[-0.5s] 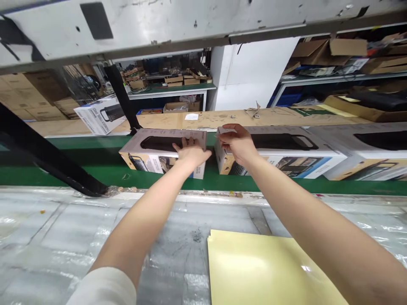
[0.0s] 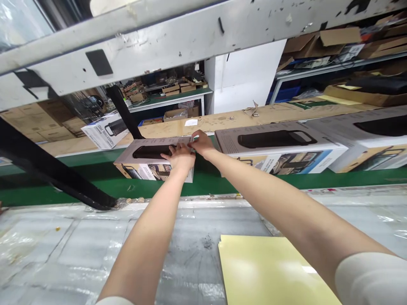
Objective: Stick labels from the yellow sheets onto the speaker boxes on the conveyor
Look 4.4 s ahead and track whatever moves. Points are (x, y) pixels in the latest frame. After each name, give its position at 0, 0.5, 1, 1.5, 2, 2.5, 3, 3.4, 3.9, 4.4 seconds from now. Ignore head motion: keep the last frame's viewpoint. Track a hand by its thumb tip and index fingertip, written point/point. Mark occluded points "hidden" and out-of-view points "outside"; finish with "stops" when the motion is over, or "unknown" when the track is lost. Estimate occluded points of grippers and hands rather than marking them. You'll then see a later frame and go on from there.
clear round label: (193, 138) (190, 147) hidden hidden hidden hidden hidden hidden hidden hidden
clear round label: hidden hidden hidden hidden hidden (302, 269) (285, 173) (253, 157) (242, 156) hidden
left hand: (190, 152)/(186, 147) (188, 152)/(182, 144) (186, 156)/(190, 151) (200, 155)/(196, 165) (278, 270)/(280, 271) (272, 272)/(282, 274) (254, 165)/(256, 148) (246, 160)/(245, 153) (242, 161)/(240, 151) (244, 163)/(245, 149)
right hand: (189, 146)/(192, 138) (186, 140)/(186, 143) (185, 163)/(187, 166) (315, 279)/(303, 283) (301, 279)/(291, 287) (319, 294)/outside (288, 175)/(286, 172) (257, 154)/(249, 152) (243, 154)/(243, 146) (296, 214)/(292, 219)

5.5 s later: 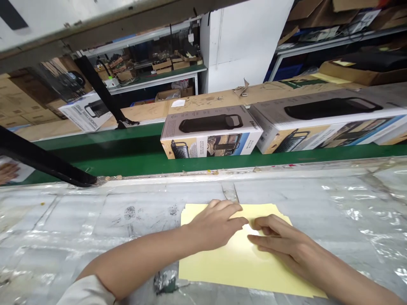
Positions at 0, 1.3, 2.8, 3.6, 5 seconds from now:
left hand: (237, 225)/(244, 222) (164, 129)/(165, 126) (162, 131)/(156, 127) (236, 234)/(240, 231) (171, 112)/(175, 111)
right hand: (262, 240)/(247, 241) (155, 128)/(156, 120) (258, 220)/(248, 223) (260, 218)/(252, 229) (203, 128)/(206, 124)

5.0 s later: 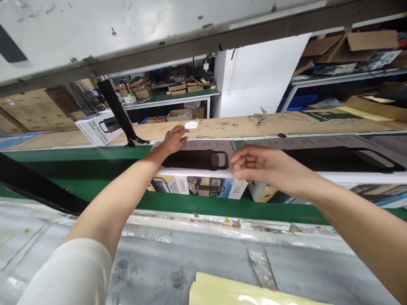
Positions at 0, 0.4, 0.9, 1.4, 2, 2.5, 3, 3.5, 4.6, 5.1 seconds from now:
speaker box: (197, 169) (197, 169) (197, 169) (197, 169) (197, 169) (197, 169) (197, 169) (165, 169) (144, 166) (140, 167)
clear round label: (231, 165) (187, 134) (184, 139) hidden hidden hidden hidden hidden hidden hidden
clear round label: hidden hidden hidden hidden hidden hidden hidden outside (186, 152) (183, 157)
left hand: (186, 139)/(190, 137) (183, 140)/(184, 145) (180, 140)/(182, 143) (190, 141)/(179, 140) (234, 283)/(240, 271) outside outside (215, 160)/(210, 147) (186, 164)/(177, 143) (180, 164)/(179, 147)
right hand: (230, 174)/(232, 167) (187, 140)/(188, 133) (187, 142)/(184, 136) (220, 187)/(218, 177) outside outside outside outside (181, 158)/(189, 151) (179, 155)/(184, 162)

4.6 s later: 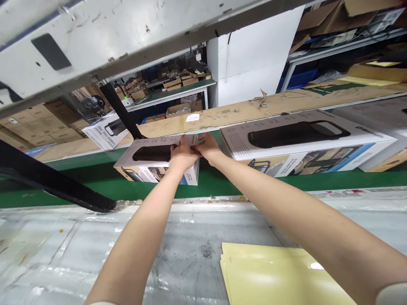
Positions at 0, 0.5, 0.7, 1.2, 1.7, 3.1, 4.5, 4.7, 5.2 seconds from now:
speaker box: (158, 159) (155, 160) (154, 159) (154, 163) (157, 168) stops
left hand: (197, 153)/(185, 135) (192, 153)/(188, 138) (192, 153)/(197, 149) (196, 160)/(194, 161) outside/(282, 302) (258, 162)/(263, 148) (301, 238)/(301, 229) (317, 303)/(315, 303) (313, 304)/outside
right hand: (191, 148)/(198, 140) (188, 145)/(195, 152) (188, 155)/(189, 162) (294, 296)/(288, 300) outside (287, 161)/(281, 157) outside outside outside

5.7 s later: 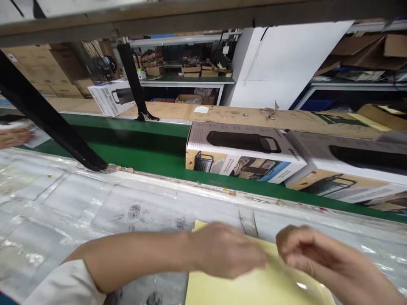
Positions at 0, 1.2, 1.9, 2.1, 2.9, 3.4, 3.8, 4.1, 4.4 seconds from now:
left hand: (251, 261)/(253, 264) (193, 143)/(192, 133) (189, 142)/(187, 132) (188, 141)/(189, 136) (266, 295)/(272, 300) (262, 285)/(274, 299) outside (252, 238)/(266, 254) (204, 117)/(207, 118)
right hand: (285, 254)/(290, 262) (188, 127)/(184, 124) (189, 131)/(182, 125) (226, 148)/(217, 143) outside outside outside unknown

